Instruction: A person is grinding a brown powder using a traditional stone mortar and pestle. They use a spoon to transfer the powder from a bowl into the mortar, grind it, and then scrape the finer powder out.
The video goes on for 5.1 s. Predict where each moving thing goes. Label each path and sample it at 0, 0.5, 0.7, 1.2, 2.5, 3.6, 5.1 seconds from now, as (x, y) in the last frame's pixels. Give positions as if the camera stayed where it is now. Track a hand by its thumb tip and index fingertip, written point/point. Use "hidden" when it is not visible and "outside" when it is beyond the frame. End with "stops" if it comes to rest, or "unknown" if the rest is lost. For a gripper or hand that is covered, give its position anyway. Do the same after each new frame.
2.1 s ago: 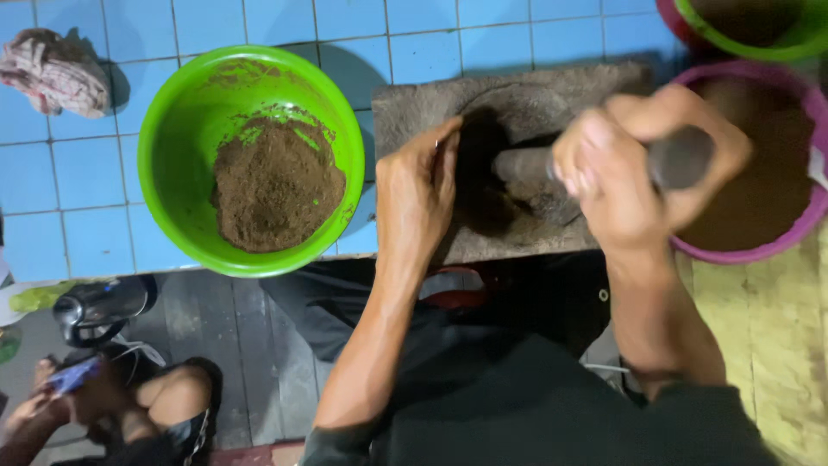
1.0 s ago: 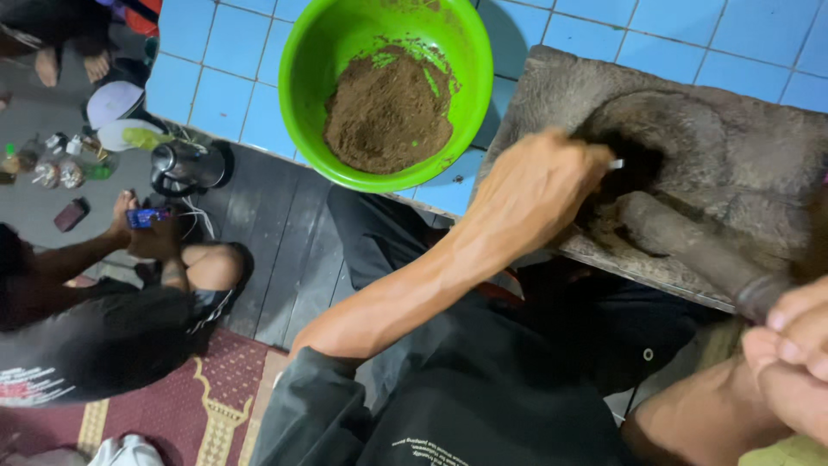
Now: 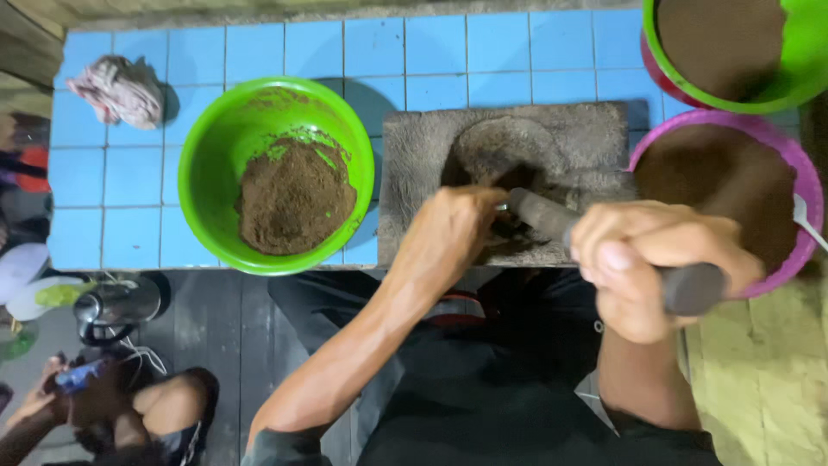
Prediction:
long dark pestle: (589, 237) (623, 250) (611, 240) (555, 204) (652, 273) (546, 206) (582, 178)
small metal spoon: (501, 207) (519, 183) (493, 171) (449, 163) (517, 217) (448, 167) (451, 161)
left hand: (483, 216)/(506, 211) (504, 233)/(500, 197) (471, 184)/(488, 182) (450, 167)/(461, 151) (512, 213)/(520, 210) (450, 169)/(459, 156) (448, 163)/(456, 152)
right hand: (607, 245)/(623, 265) (674, 263)/(699, 278) (681, 271)/(676, 296) (680, 208)/(574, 207) (653, 326)/(722, 347) (579, 179)/(584, 208) (610, 170)/(626, 196)

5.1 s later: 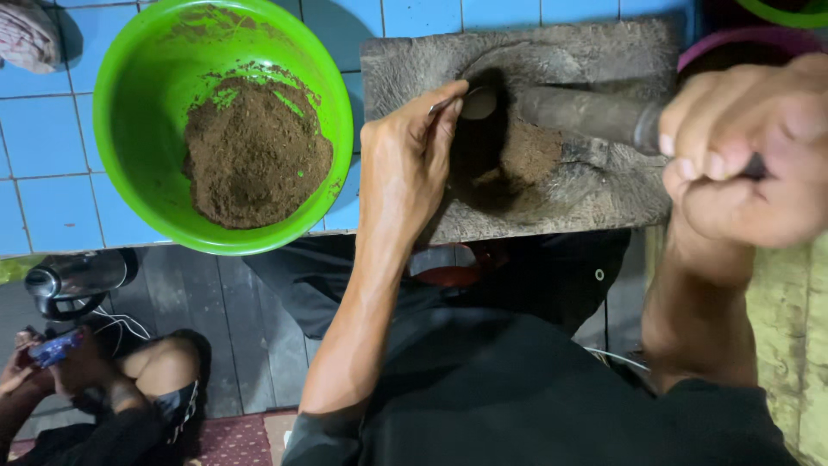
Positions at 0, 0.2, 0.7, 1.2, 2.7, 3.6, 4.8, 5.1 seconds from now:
long dark pestle: (647, 127) (630, 165) (627, 162) (621, 176) (638, 128) (680, 221) (721, 241) (711, 241)
small metal spoon: (459, 102) (460, 101) (462, 104) (452, 102) (444, 104) (544, 118) (543, 178) (540, 171)
left hand: (456, 106)/(465, 88) (453, 105)/(465, 87) (456, 109)/(466, 90) (449, 107)/(462, 89) (447, 107)/(460, 87) (517, 124)/(533, 127) (549, 182)/(566, 155) (529, 169)/(542, 161)
right hand: (687, 115)/(714, 154) (704, 151)/(719, 174) (699, 134)/(709, 150) (645, 196)/(694, 213) (769, 86)/(708, 153) (686, 235)/(827, 297) (809, 318)/outside (784, 371)/outside

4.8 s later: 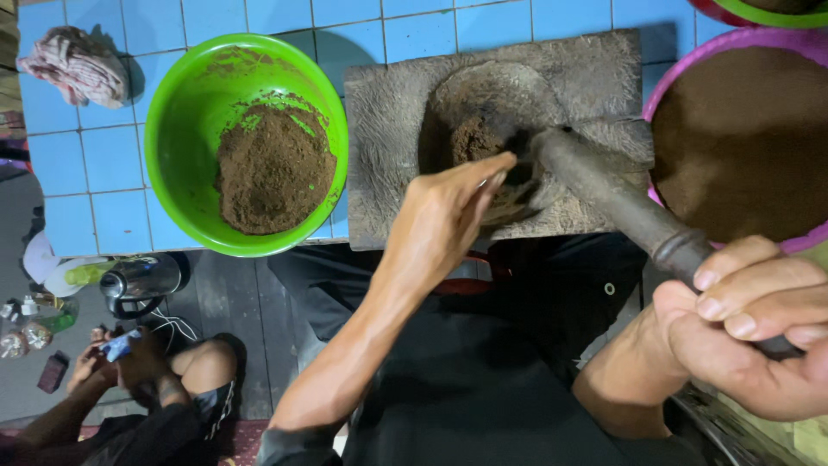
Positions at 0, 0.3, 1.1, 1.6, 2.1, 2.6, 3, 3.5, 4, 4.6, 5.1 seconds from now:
long dark pestle: (666, 239) (662, 241) (657, 230) (650, 232) (648, 224) (617, 186) (491, 147) (537, 121) (480, 153) (541, 104) (479, 151)
small metal spoon: (492, 181) (493, 176) (473, 141) (445, 134) (479, 134) (421, 154) (409, 127) (405, 125) (404, 127) (396, 125) (397, 130)
left hand: (497, 184)/(512, 160) (480, 173)/(497, 166) (460, 142)/(463, 162) (430, 133)/(453, 96) (470, 139)/(466, 160) (422, 156)/(432, 128) (396, 143)/(410, 116) (394, 143)/(405, 112) (391, 147)/(405, 115) (384, 146)/(397, 116) (385, 143)/(396, 109)
right hand: (748, 316)/(802, 340) (730, 372)/(787, 321) (723, 356)/(741, 309) (711, 352)/(735, 309) (719, 348)/(748, 308) (622, 192)/(698, 234) (501, 94)/(517, 116) (619, 23)/(583, 117) (465, 96)/(495, 125) (591, 24)/(581, 86) (530, 87)/(536, 115)

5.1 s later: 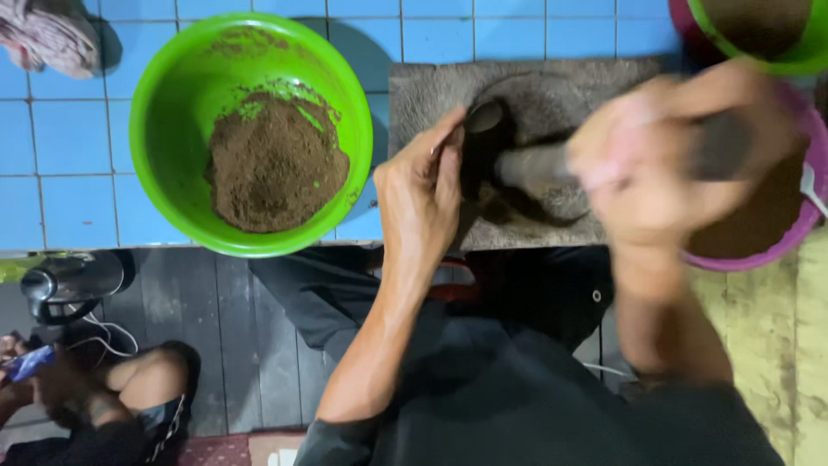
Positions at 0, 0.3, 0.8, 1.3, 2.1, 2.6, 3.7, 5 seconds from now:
long dark pestle: (595, 158) (629, 148) (611, 148) (598, 141) (605, 133) (635, 137) (639, 172) (599, 149)
right hand: (681, 100)/(659, 127) (768, 156)/(698, 105) (659, 74)/(665, 124) (612, 66)/(628, 117) (646, 61)/(648, 109) (715, 72)/(686, 132) (726, 123)/(691, 155) (653, 81)/(655, 111)

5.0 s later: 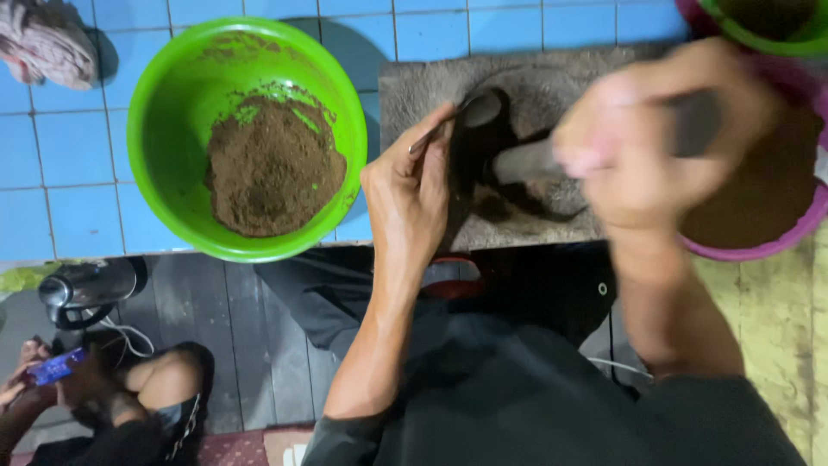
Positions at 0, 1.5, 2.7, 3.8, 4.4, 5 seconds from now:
long dark pestle: (582, 149) (617, 173) (636, 211) (636, 171) (667, 208) (711, 235)
small metal spoon: (454, 118) (454, 121) (457, 119) (482, 123) (521, 135) (555, 135)
left hand: (436, 137)/(448, 107) (439, 136)/(451, 110) (442, 136)/(455, 109) (475, 132)/(496, 99) (493, 163)/(507, 139) (530, 144)/(554, 129)
right hand: (634, 76)/(638, 107) (738, 176)/(684, 131) (688, 205)/(709, 227) (708, 122)/(694, 155) (684, 245)/(735, 269) (726, 275)/(805, 319)

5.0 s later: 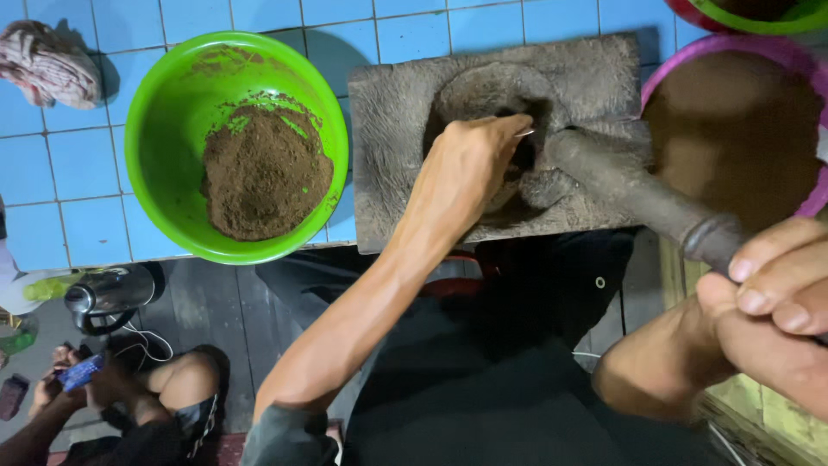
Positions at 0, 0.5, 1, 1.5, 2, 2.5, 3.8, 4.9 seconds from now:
long dark pestle: (686, 227) (700, 241) (687, 239) (682, 239) (676, 235) (680, 234) (688, 227) (527, 118)
small metal spoon: (524, 132) (541, 187) (503, 170) (519, 159) (487, 141) (511, 155) (479, 130) (431, 119)
left hand: (500, 143)/(522, 126) (534, 178)/(551, 148) (501, 168)/(518, 143) (518, 154)/(532, 140) (488, 139)/(501, 138) (501, 158)/(534, 145) (472, 130)/(492, 98) (425, 128)/(439, 105)
right hand: (701, 267)/(785, 310) (795, 283)/(799, 331) (723, 263)/(754, 333) (787, 285)/(765, 332) (740, 304)/(752, 344) (709, 287)/(727, 318) outside/(794, 303) (544, 27)/(551, 88)

